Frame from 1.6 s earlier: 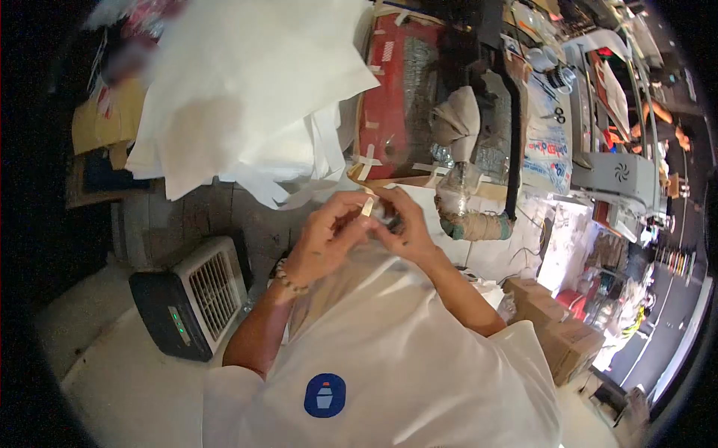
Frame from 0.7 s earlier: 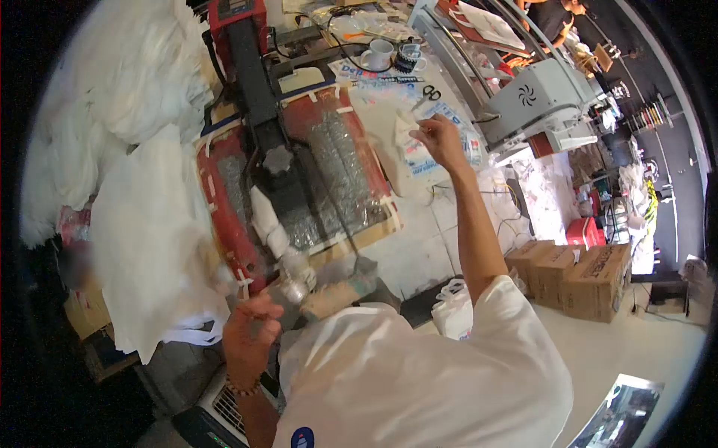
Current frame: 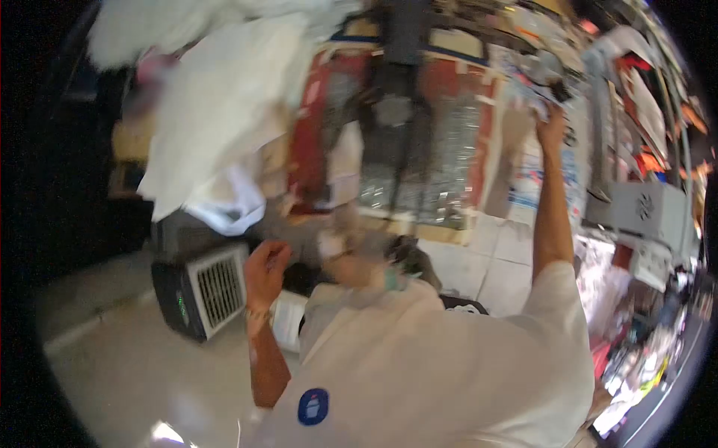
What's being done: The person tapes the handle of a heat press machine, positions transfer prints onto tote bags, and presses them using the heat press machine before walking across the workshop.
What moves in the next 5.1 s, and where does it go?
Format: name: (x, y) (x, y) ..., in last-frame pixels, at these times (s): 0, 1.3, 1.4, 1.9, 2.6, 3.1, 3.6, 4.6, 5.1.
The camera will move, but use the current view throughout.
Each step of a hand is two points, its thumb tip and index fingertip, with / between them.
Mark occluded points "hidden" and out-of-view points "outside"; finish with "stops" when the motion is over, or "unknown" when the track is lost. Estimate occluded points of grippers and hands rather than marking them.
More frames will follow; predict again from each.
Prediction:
left hand: (286, 248)/(285, 244) (287, 207)/(291, 210) (286, 208)/(291, 212) (284, 214)/(290, 214) (285, 227)/(292, 212) (281, 228)/(291, 216) (287, 207)/(287, 207) stops
right hand: (532, 108)/(542, 100) (290, 218)/(294, 216) (293, 217)/(296, 215) (295, 216)/(299, 213) (295, 213)/(302, 211) (294, 216)/(303, 210) (292, 216)/(300, 214) (293, 215)/(299, 214) (300, 217)/(303, 213)

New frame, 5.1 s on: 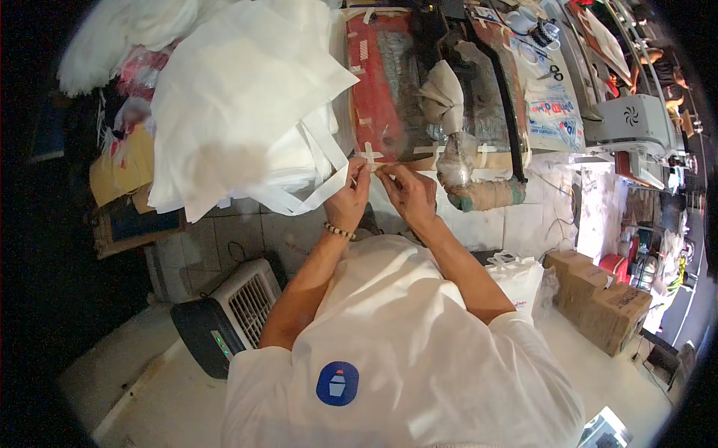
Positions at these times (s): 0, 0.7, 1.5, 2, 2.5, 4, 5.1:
heat press upper platen with lever handle: (434, 86) (434, 86) (434, 86) (434, 86) (434, 86) (452, 89) hidden
left hand: (366, 165)/(365, 161) (370, 167)/(366, 146) (376, 172)/(363, 141) (375, 170)/(363, 142) (371, 166)/(353, 143) (466, 56)/(431, 33) unknown
right hand: (382, 171)/(385, 166) (385, 174)/(385, 166) (393, 180)/(391, 162) (395, 179)/(392, 162) (398, 185)/(394, 166) (451, 207)/(480, 185) unknown

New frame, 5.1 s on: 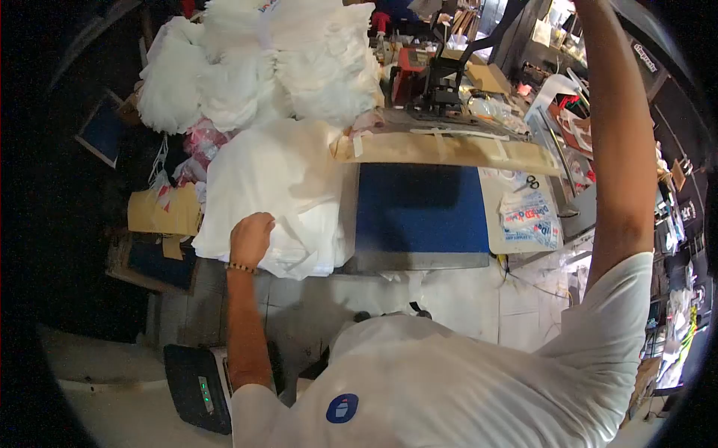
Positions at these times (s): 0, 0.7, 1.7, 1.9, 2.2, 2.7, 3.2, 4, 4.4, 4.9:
white tote bag: (271, 193) (271, 193) (271, 193) (271, 193) (272, 189) (308, 202) (321, 237) (360, 276) (404, 257) (429, 203)

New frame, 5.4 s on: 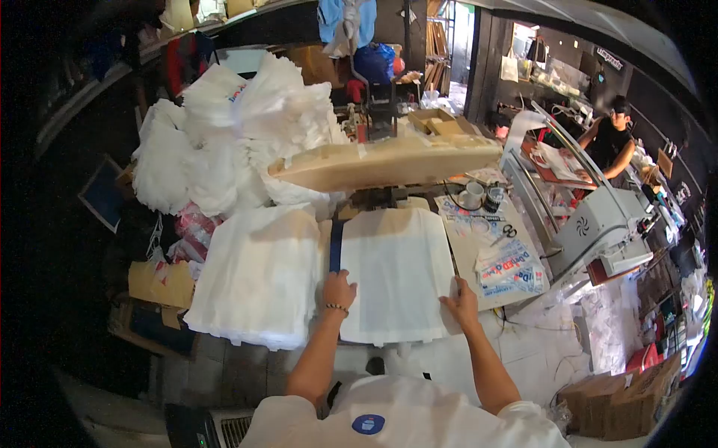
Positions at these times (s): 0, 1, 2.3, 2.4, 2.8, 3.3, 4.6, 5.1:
heat press upper platen with lever handle: (387, 164) (392, 160) (395, 164) (396, 165) (394, 176) (389, 182) (390, 197) (391, 189)
white tote bag: (396, 276) (396, 277) (397, 276) (397, 276) (396, 280) (396, 251) stops
left hand: (355, 281)/(345, 271) (352, 177)/(330, 139) (413, 109)/(416, 100) (415, 122)/(417, 113) (423, 127)/(424, 122) (421, 132)/(431, 134) (424, 131)/(425, 130) (407, 119)/(407, 118)
right hand: (441, 297)/(458, 275) (448, 297)/(459, 285) (449, 300)/(459, 289) (449, 300)/(459, 288) (450, 299)/(460, 287) (458, 159)/(445, 126) (439, 148)/(427, 136) (437, 144)/(430, 135)

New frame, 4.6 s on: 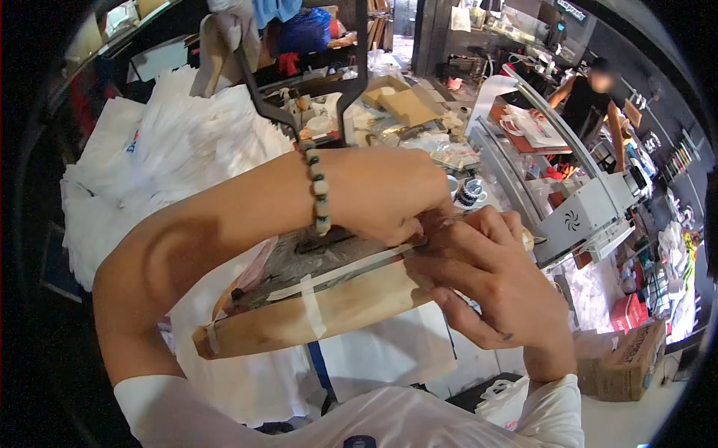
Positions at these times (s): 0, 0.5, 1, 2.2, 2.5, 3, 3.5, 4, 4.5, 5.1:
heat press upper platen with lever handle: (361, 286) (361, 286) (358, 286) (364, 284) (348, 282) (352, 282) (367, 271) (358, 269) (357, 247) (295, 177)
left hand: (410, 225)/(411, 217) (380, 219)/(378, 207) (356, 301)/(388, 256) (437, 237)/(434, 224) (309, 241)/(334, 234) (291, 279)/(322, 276) (246, 300)/(267, 293) (247, 303)/(287, 298) (243, 322)/(275, 308) (320, 427)/(331, 412)
right hand: (448, 294)/(423, 263) (445, 289)/(429, 260) (452, 289)/(432, 261) (520, 266)/(514, 235) (424, 277)/(404, 234) (403, 287)/(387, 259) (452, 253)/(439, 231) (462, 253)/(438, 238) (463, 259)/(449, 242) (551, 250)/(551, 234)

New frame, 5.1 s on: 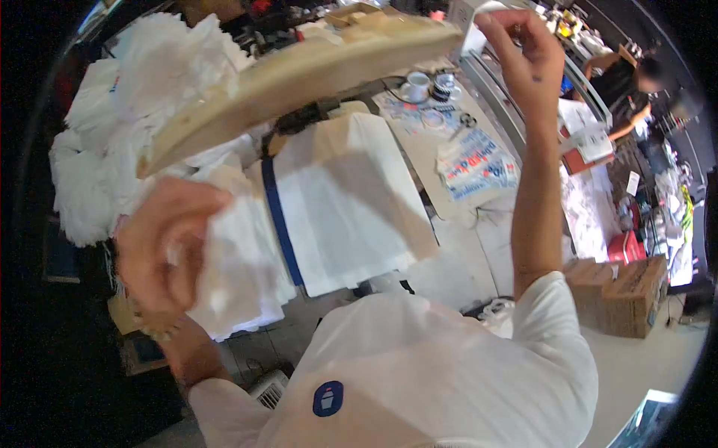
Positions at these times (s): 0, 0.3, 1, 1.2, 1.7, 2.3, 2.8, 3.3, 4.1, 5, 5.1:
transfer print with blue and red lettering: hidden (471, 160) (471, 160) (472, 163) (370, 192) (378, 232) (384, 215) stops
left hand: (213, 211)/(227, 186) (361, 273)/(357, 243) (378, 276)/(366, 251) (378, 278)/(367, 252) (371, 286)/(357, 251) (339, 242)/(331, 227) (346, 217)/(341, 208) stops
right hand: (480, 28)/(481, 24) (465, 172)/(465, 161) (472, 180)/(465, 168) (472, 175)/(468, 169) (382, 185)/(382, 181) (372, 262)/(372, 255) (394, 254)/(394, 232) (394, 255)/(392, 230) (389, 254)/(391, 228) stops

